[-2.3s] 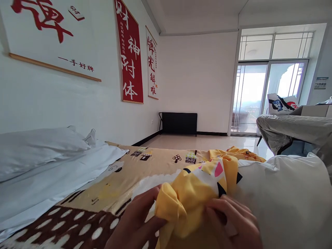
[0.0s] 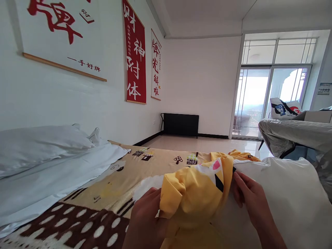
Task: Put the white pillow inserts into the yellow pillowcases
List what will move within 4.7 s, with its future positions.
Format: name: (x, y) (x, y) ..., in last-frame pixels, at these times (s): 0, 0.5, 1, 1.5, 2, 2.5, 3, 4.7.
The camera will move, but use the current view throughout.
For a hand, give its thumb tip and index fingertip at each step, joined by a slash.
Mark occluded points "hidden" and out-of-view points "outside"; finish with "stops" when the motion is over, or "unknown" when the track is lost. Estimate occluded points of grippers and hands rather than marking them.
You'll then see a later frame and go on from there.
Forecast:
yellow rabbit-print pillowcase: (197, 197) (209, 203) (204, 206) (189, 199) (193, 192) (197, 193) (199, 193) (199, 202)
white pillow insert: (285, 201) (292, 201) (297, 202) (288, 203) (295, 204) (299, 197) (311, 203) hidden
right hand: (232, 173)/(232, 185) (232, 175)/(238, 194) (233, 186)/(241, 198) (228, 187)/(218, 184) (250, 188)/(236, 172) (268, 180)/(257, 174) (273, 180)/(257, 171) unknown

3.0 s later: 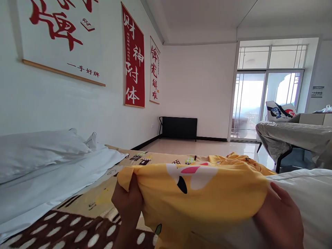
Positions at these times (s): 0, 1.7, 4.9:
yellow rabbit-print pillowcase: (195, 197) (194, 206) (197, 231)
white pillow insert: (301, 204) hidden outside
left hand: (134, 173)/(134, 183) (137, 173)/(139, 177) (131, 176)/(137, 176)

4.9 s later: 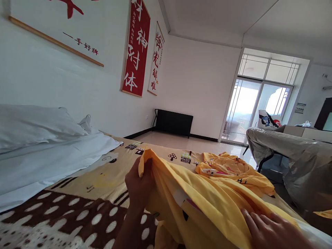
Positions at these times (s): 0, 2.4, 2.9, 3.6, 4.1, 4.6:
yellow rabbit-print pillowcase: (207, 207) hidden hidden (164, 205) (198, 136) (198, 171)
white pillow insert: (314, 237) (227, 203) (217, 185) (202, 157) (190, 180) (194, 214)
right hand: (258, 229)/(239, 218) (233, 185)/(232, 184) unknown

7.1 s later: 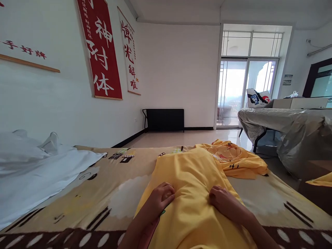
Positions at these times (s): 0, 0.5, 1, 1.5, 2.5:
left hand: (175, 196)/(174, 198) (171, 194)/(168, 199) (167, 188)/(166, 195) (165, 181)/(162, 189) (170, 191)/(172, 201)
right hand: (213, 197)/(212, 203) (217, 196)/(218, 200) (221, 197)/(221, 201) (212, 192)/(209, 183) (219, 185)/(217, 189)

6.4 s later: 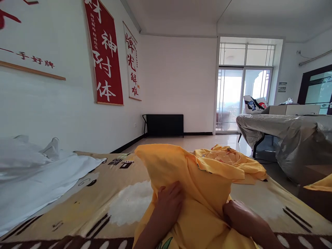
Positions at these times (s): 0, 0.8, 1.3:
yellow rabbit-print pillowcase: (192, 197) (194, 198) (195, 203)
left hand: (178, 201)/(186, 201) (178, 211)/(186, 214) (185, 237)/(184, 247)
right hand: (233, 223)/(231, 227) (236, 215)/(237, 219) (237, 183)/(251, 159)

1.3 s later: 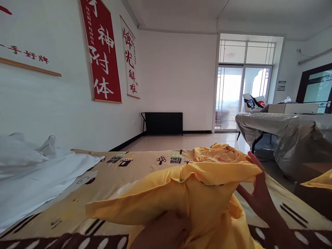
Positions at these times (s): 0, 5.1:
yellow rabbit-print pillowcase: (195, 201) (181, 187)
left hand: (184, 234)/(183, 244) (176, 243)/(188, 233)
right hand: (236, 181)/(250, 157) (221, 197)/(211, 175)

